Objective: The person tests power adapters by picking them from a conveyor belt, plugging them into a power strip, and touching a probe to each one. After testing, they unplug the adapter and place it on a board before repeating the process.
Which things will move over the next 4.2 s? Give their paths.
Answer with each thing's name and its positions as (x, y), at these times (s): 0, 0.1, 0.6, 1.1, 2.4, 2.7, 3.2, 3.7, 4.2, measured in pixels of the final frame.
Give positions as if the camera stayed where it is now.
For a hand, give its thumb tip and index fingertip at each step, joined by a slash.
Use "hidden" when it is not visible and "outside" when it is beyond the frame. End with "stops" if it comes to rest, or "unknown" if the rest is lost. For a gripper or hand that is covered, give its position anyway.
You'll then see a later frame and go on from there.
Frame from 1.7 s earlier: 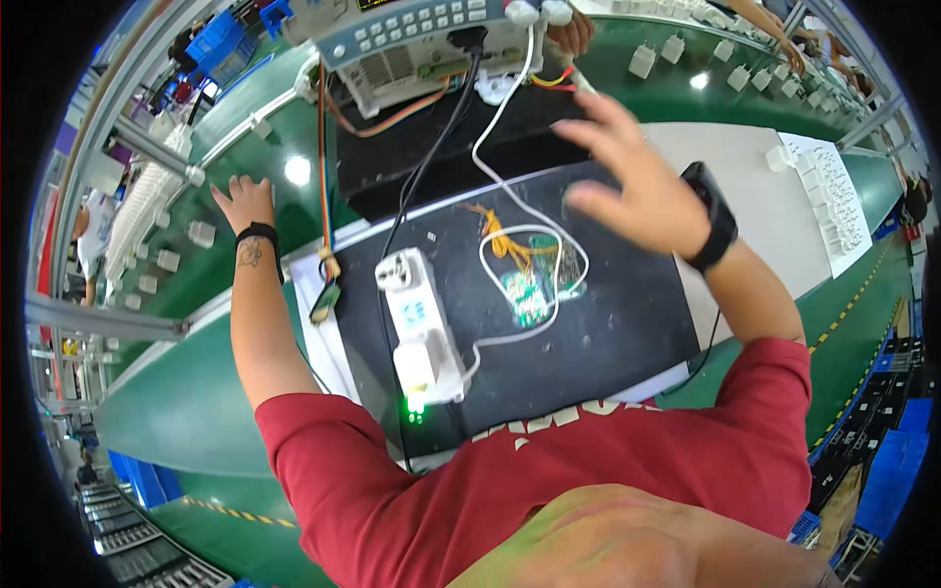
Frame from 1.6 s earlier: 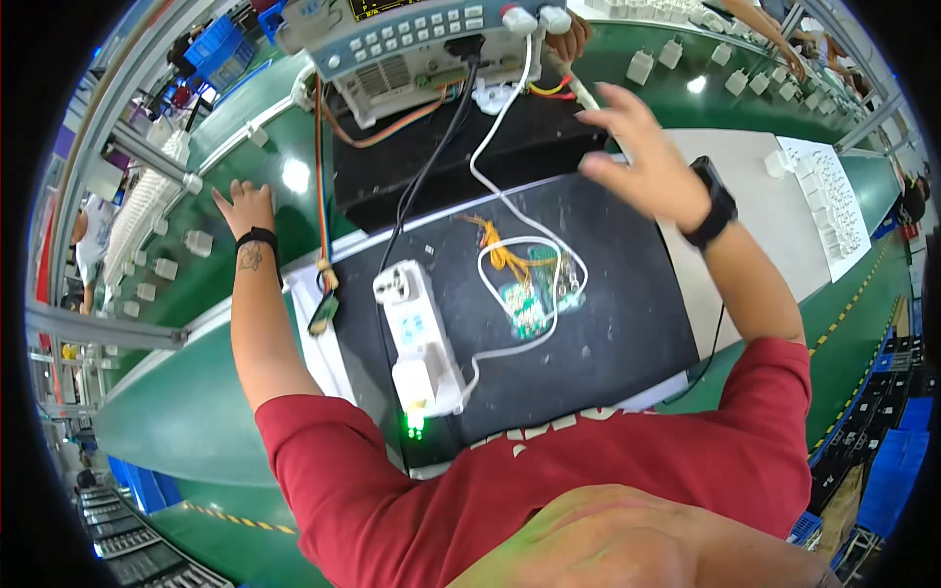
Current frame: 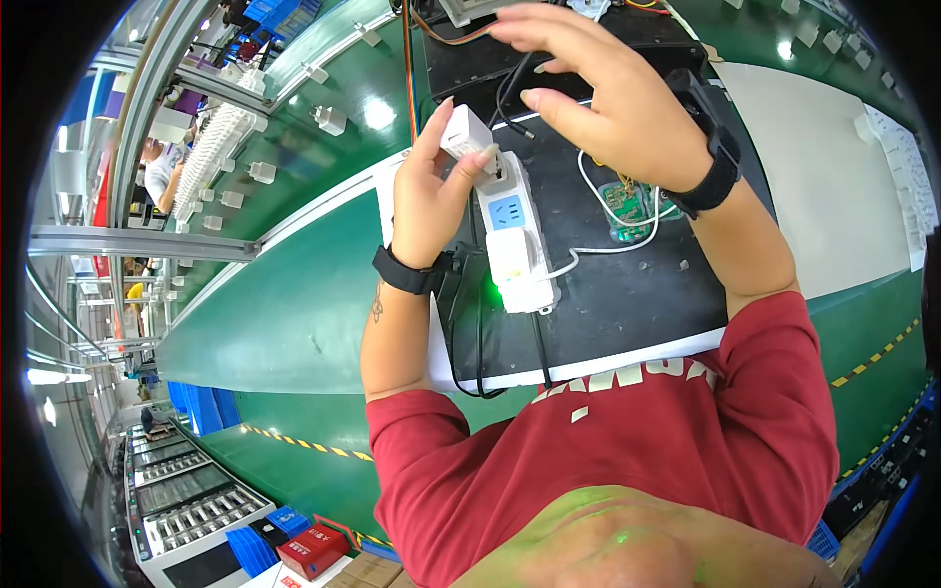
white power adapter: (509, 254) (509, 254) (515, 255) (520, 255) (350, 108) (347, 107) stops
white power adapter: (466, 135) (477, 144) (485, 146) stops
white power adapter: hidden hidden hidden hidden outside outside outside (430, 247) (497, 239)
green LED test probe with white cable: (500, 284) (500, 284) (507, 288) (477, 111) (483, 138) stops
left hand: (484, 161)/(452, 113) (493, 170)/(464, 113) (524, 299)/(517, 220) (542, 282)/(530, 226) (341, 116)/(339, 93) (354, 100)/(357, 93) (319, 114)/(291, 85) (459, 272)/(298, 221) (506, 267)/(475, 207)
right hand: (541, 83)/(507, 31) (531, 113)/(490, 86) (532, 299)/(526, 270) (469, 133)/(474, 126) (695, 11)/(696, 4) (678, 5)/outside outside (540, 305)/(437, 273) (543, 85)/(509, 113)

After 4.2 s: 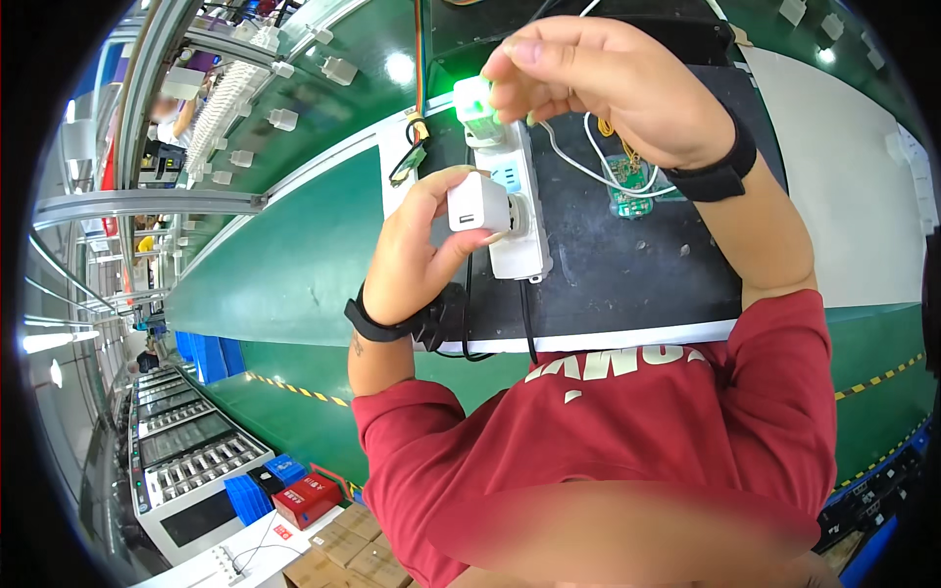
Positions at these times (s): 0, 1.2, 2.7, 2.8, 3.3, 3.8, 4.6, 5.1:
white power adapter: (479, 204) (499, 221) (492, 206) (489, 206) (499, 202) (499, 205) (483, 215) (484, 210)
green LED test probe with white cable: (473, 103) (469, 97) (465, 105) (461, 99) (467, 108) (476, 186) (485, 211) (471, 227)
left hand: (491, 233)/(464, 171) (503, 247)/(485, 190) (507, 237)/(469, 175) (510, 237)/(462, 171) (528, 244)/(505, 177) (533, 236)/(514, 169) (524, 228)/(508, 165) (487, 162)/(474, 94)
right hand: (525, 48)/(493, 77) (492, 87)/(485, 78) (486, 115)/(475, 92) (484, 117)/(470, 90) (479, 125)/(466, 111) (475, 204)/(479, 191) (490, 210)/(486, 203) (521, 237)/(474, 166)

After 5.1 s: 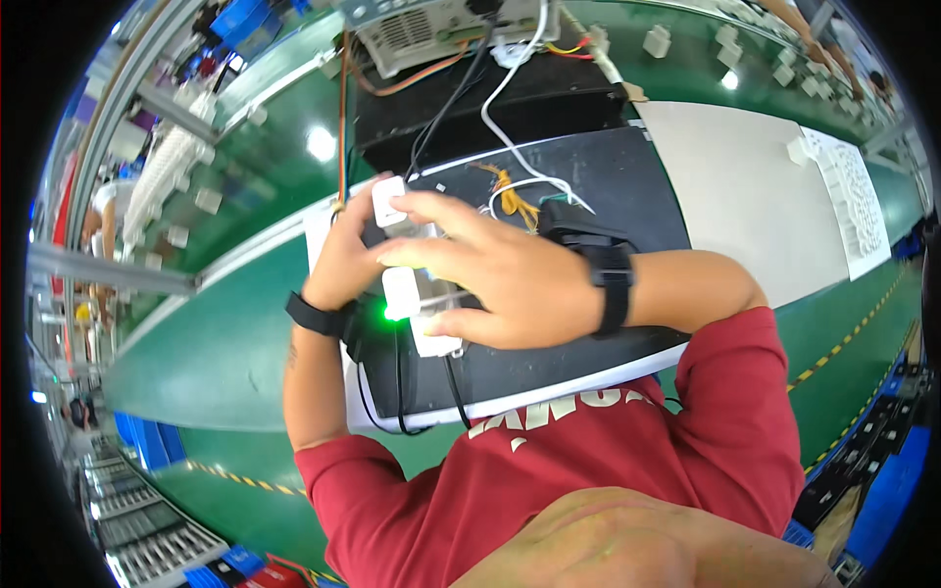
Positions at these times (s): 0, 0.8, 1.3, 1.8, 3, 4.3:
white power adapter: (391, 203) (278, 187) (224, 183) stops
white power adapter: hidden (618, 39) (384, 135) (366, 189) (393, 202) (397, 204)
green LED test probe with white cable: (396, 310) (396, 310) (396, 310) (396, 310) (390, 309) (384, 181)
left hand: (406, 248)/(392, 184) (302, 130)/(304, 123) (339, 232)/(342, 189) (379, 203)/(357, 167) (414, 230)/(390, 172) (433, 319)/(425, 267)
right hand: (440, 318)/(394, 258) (622, 23)/(621, 31) (458, 161)/(461, 129) (448, 123)/(427, 77) (413, 310)/(395, 298) (387, 193)/(381, 189)

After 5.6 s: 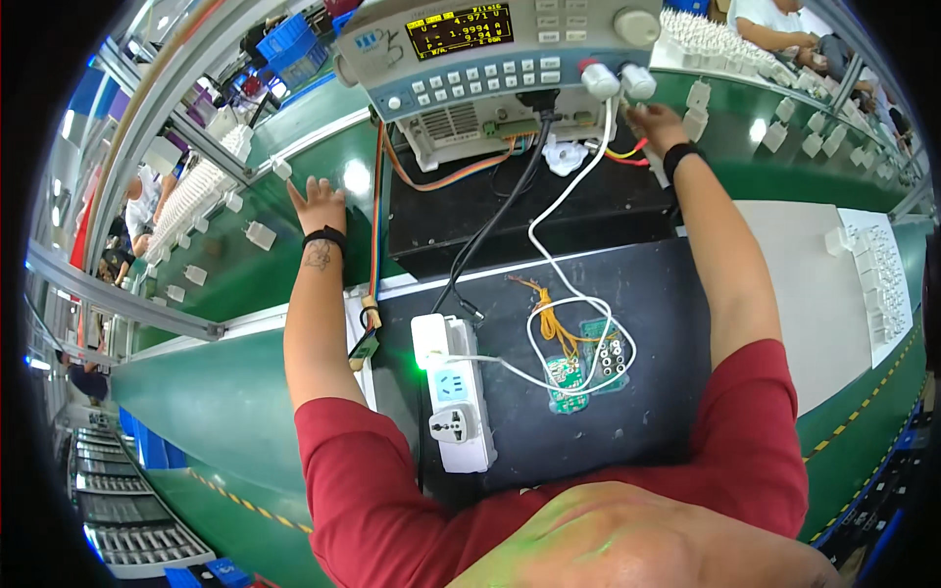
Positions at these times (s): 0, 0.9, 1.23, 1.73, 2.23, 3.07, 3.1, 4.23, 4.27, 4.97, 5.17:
white power adapter: (431, 338) (431, 338) (431, 338) (431, 338) (426, 316) (442, 314) (444, 313) hidden hidden (271, 235) (271, 235)
white power adapter: hidden (362, 420) (440, 413) (443, 430) stops
white power adapter: hidden hidden hidden hidden hidden hidden hidden (754, 207) (759, 205) (442, 315) (438, 316)
green LED test probe with white cable: (426, 360) (426, 360) (426, 360) (441, 344) (471, 398) (446, 438) (451, 440) (433, 460) stops
left hand: (333, 201)/(336, 197) (366, 421)/(319, 341) (456, 430)/(424, 373) (411, 385)/(379, 319) (433, 342)/(423, 303) (461, 342)/(434, 275) (463, 344)/(439, 276) (333, 205)/(338, 199) (333, 204)/(340, 193) (368, 319)/(353, 282) (377, 333)/(367, 291)
right hand: (627, 109)/(643, 110) (487, 451)/(436, 466) (519, 384)/(498, 421) (442, 356)/(428, 321) (449, 405)/(447, 376) (446, 438)/(445, 427) (446, 437)/(445, 427) (747, 208)/(768, 197) (751, 204)/(770, 193) (440, 336)/(415, 282) (439, 332)/(412, 278)

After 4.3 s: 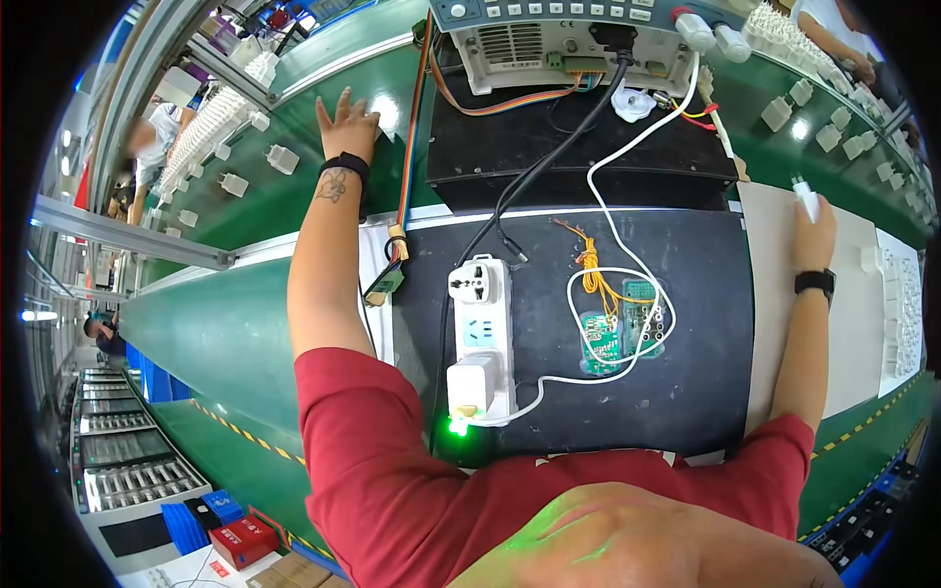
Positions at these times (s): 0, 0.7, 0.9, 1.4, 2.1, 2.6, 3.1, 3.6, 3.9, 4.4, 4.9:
white power adapter: (807, 201) (483, 254) (478, 254) (463, 269) (463, 269) (466, 275) (471, 282) (472, 274) (475, 270) (469, 272) hidden
green LED test probe with white cable: (460, 422) (460, 422) (460, 422) (460, 422) (580, 442) (469, 251) (472, 260) (450, 277) (465, 274) stops
left hand: (361, 129)/(370, 117) (395, 251)/(382, 208) (404, 268)/(399, 220) (428, 362)/(443, 304) (475, 394)/(482, 344) (480, 297)/(466, 230) (493, 295)/(481, 230) (497, 295)/(487, 233) (498, 292)/(488, 227) (501, 291)/(488, 246) (473, 289)/(471, 243)
right hand: (800, 198)/(819, 192) (478, 277)/(456, 214) (478, 273)/(453, 208) (505, 293)/(474, 229) (506, 369)/(472, 320) (465, 259)/(461, 241) (470, 265)/(469, 250) (471, 271)/(472, 256) (483, 268)/(485, 258) (485, 278)/(479, 268) (460, 280)/(457, 263)

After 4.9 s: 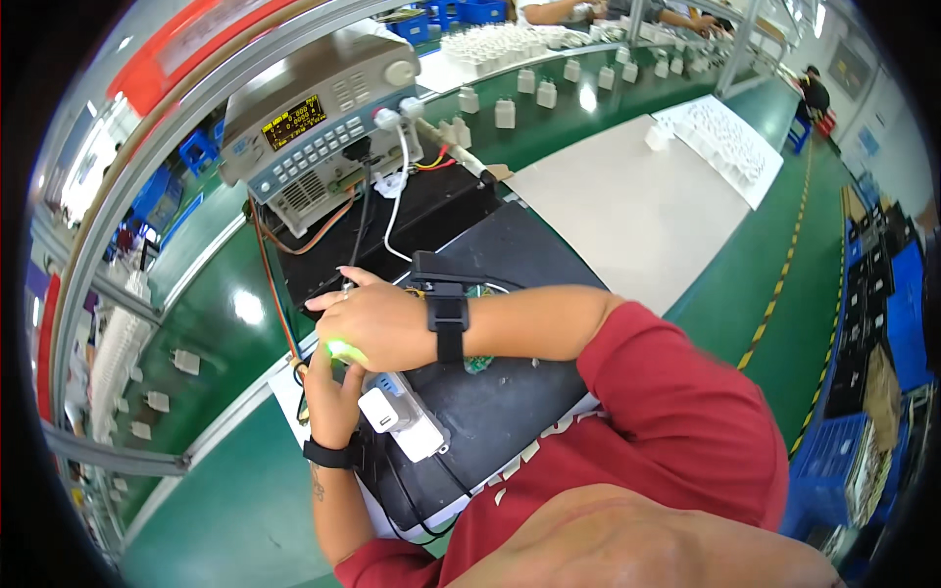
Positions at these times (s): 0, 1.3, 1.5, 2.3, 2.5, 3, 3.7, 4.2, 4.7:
white power adapter: (381, 410) (368, 441) (372, 424) (251, 306) (234, 316) stops
white power adapter: hidden hidden hidden (511, 103) (511, 103) (497, 118) (371, 430) (381, 413) (378, 415)
left hand: (363, 367)/(345, 337) (408, 440)/(364, 398) (409, 434)/(358, 406) (237, 311)/(241, 295) (233, 319)/(232, 289) (302, 443)/(278, 408) (380, 441)/(336, 413) (397, 430)/(368, 388) (405, 432)/(344, 400)
right hand: (345, 355)/(337, 345) (505, 449)/(513, 431) (516, 460)/(520, 435) (559, 102)/(552, 84) (497, 128)/(501, 104) (480, 140)/(484, 116) (540, 379)/(504, 397) (663, 265)/(643, 243) (663, 336)/(648, 301)

